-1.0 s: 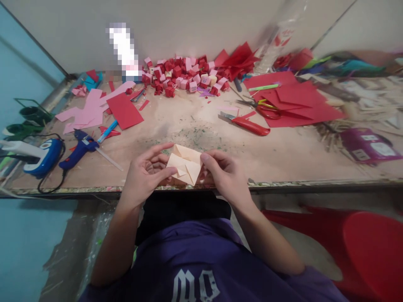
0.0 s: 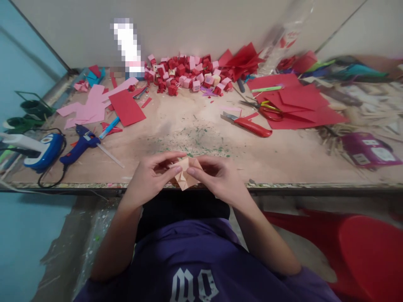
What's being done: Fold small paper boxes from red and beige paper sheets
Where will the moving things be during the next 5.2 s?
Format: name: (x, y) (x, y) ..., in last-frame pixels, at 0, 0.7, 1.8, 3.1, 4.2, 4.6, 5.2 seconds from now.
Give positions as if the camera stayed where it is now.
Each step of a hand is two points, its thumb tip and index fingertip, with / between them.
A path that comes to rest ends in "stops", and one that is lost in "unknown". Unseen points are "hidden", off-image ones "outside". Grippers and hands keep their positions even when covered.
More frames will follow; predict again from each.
folded beige paper: (184, 172) (196, 167) (196, 165) (188, 155) (187, 153) (186, 154) (189, 158)
left hand: (183, 166)/(185, 155) (182, 176)/(186, 172) (186, 174)/(190, 173) (178, 162)/(177, 164) (181, 163)/(169, 149) (184, 161)/(184, 156) (186, 166)/(186, 163)
right hand: (187, 168)/(186, 170) (197, 158)/(195, 164) (197, 159)/(198, 170) (198, 160)/(200, 162) (196, 163)/(203, 163) (193, 164)/(199, 139) (191, 162)/(194, 172)

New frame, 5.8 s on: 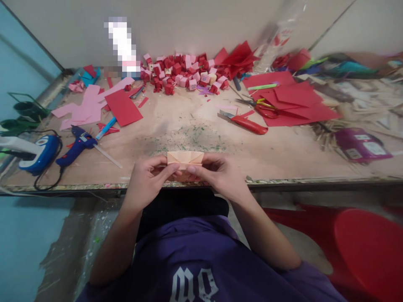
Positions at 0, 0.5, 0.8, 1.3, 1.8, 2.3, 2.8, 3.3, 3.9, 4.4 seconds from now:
folded beige paper: (185, 159) (189, 161) (187, 159) (186, 160) (190, 160) (187, 166) (187, 169) (183, 172) (186, 173) (183, 177)
left hand: (180, 163)/(179, 170) (184, 170)/(179, 179) (181, 166)/(178, 171) (175, 163)/(174, 162) (178, 169)/(177, 152) (179, 165)/(178, 162) (179, 165)/(178, 162) (174, 162)/(176, 161) (179, 164)/(178, 153) (180, 167)/(176, 145)
right hand: (184, 169)/(187, 172) (183, 169)/(186, 176) (186, 165)/(186, 177) (190, 161)/(188, 171) (195, 151)/(204, 170) (191, 157)/(202, 176) (189, 162)/(192, 174) (189, 168)/(181, 164) (183, 175)/(180, 172) (182, 172)/(184, 173)

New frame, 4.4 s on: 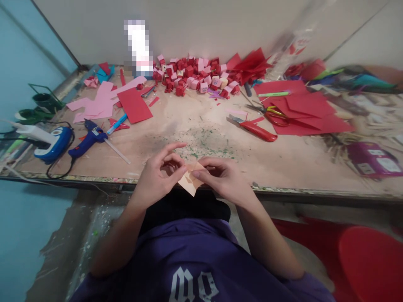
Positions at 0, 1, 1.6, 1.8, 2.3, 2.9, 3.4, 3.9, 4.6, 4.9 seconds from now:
folded beige paper: (191, 178) (197, 172) (194, 170) (192, 171) (191, 176) (191, 171) (190, 171) (196, 174) (201, 168) (196, 160)
left hand: (189, 167)/(186, 145) (185, 165)/(188, 162) (185, 164)/(186, 159) (186, 165)/(187, 161) (184, 164)/(185, 171) (189, 168)/(186, 161) (183, 160)/(183, 165) (186, 166)/(184, 158) (194, 180)/(194, 178) (186, 166)/(186, 168)
right hand: (191, 173)/(191, 174) (199, 164)/(195, 164) (196, 169)/(190, 160) (195, 167)/(192, 169) (194, 168)/(195, 177) (198, 163)/(194, 164) (193, 172)/(193, 166) (196, 165)/(198, 173) (203, 159)/(204, 169) (211, 152)/(204, 149)

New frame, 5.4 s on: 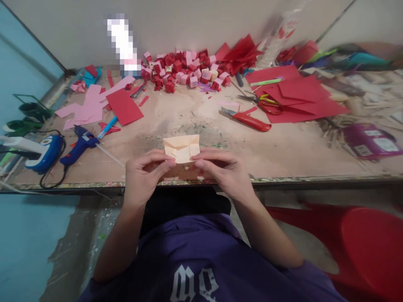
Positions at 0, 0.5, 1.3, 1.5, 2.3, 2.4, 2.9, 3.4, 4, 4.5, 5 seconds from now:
folded beige paper: (182, 149) (183, 155) (183, 167) (182, 167) (185, 162) (185, 163) (187, 163) (186, 158) (183, 155) stops
left hand: (175, 160)/(173, 161) (173, 158)/(172, 163) (178, 162)/(179, 166) (178, 162)/(178, 167) (184, 172)/(183, 168) (184, 169)/(184, 169) (184, 170)/(186, 170) (181, 163)/(182, 170) (176, 157)/(173, 156) (175, 159)/(163, 158) (175, 160)/(170, 161)
right hand: (193, 162)/(192, 159) (195, 158)/(196, 160) (189, 164)/(192, 158) (189, 165)/(190, 156) (193, 159)/(195, 154) (193, 159)/(195, 153) (188, 164)/(189, 168) (192, 162)/(196, 151) (190, 164)/(198, 161) (191, 160)/(195, 159) (189, 165)/(194, 165)

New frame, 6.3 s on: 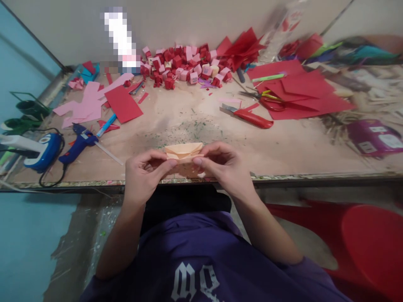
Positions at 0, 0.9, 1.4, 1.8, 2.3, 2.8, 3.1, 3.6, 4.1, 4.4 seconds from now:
folded beige paper: (184, 152) (186, 153) (186, 161) (188, 161) (193, 148) (182, 109) (182, 113) (181, 117) (184, 121) (181, 124)
left hand: (176, 158)/(170, 161) (181, 157)/(180, 156) (180, 159)/(181, 162) (185, 162)/(185, 162) (187, 151)/(189, 154) (185, 115)/(181, 128) (182, 116)/(179, 129) (187, 123)/(185, 135) (194, 121)/(190, 127) (185, 113)/(179, 125)
right hand: (191, 159)/(199, 158) (193, 157)/(209, 150) (190, 159)/(191, 165) (190, 159)/(190, 165) (190, 153)/(192, 160) (178, 115)/(183, 125) (180, 119)/(183, 131) (184, 112)/(187, 127) (188, 115)/(193, 131) (185, 115)/(192, 129)

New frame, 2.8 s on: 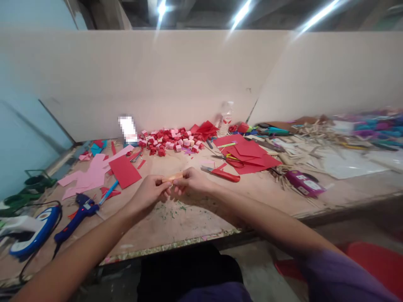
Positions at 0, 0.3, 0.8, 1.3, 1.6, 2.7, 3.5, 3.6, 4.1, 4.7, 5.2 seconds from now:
folded beige paper: (173, 178) (172, 179) (171, 182) (174, 185) (172, 188) (167, 187) (167, 185) (167, 184) (169, 181) (168, 188) (169, 188)
left hand: (175, 182)/(172, 191) (172, 181)/(171, 191) (176, 186)/(175, 195) (181, 186)/(179, 189) (175, 181)/(171, 189) (168, 173)/(165, 178) (167, 173)/(164, 177) (167, 174)/(164, 178) (169, 176)/(169, 178) (171, 179)/(167, 181) (171, 179)/(168, 180)
right hand: (170, 184)/(173, 188) (171, 185)/(173, 192) (174, 180)/(177, 189) (177, 181)/(182, 192) (175, 181)/(180, 191) (173, 186)/(185, 193) (173, 182)/(175, 190) (172, 183)/(174, 190) (174, 180)/(171, 178) (172, 184)/(170, 177) (171, 185)/(168, 176)

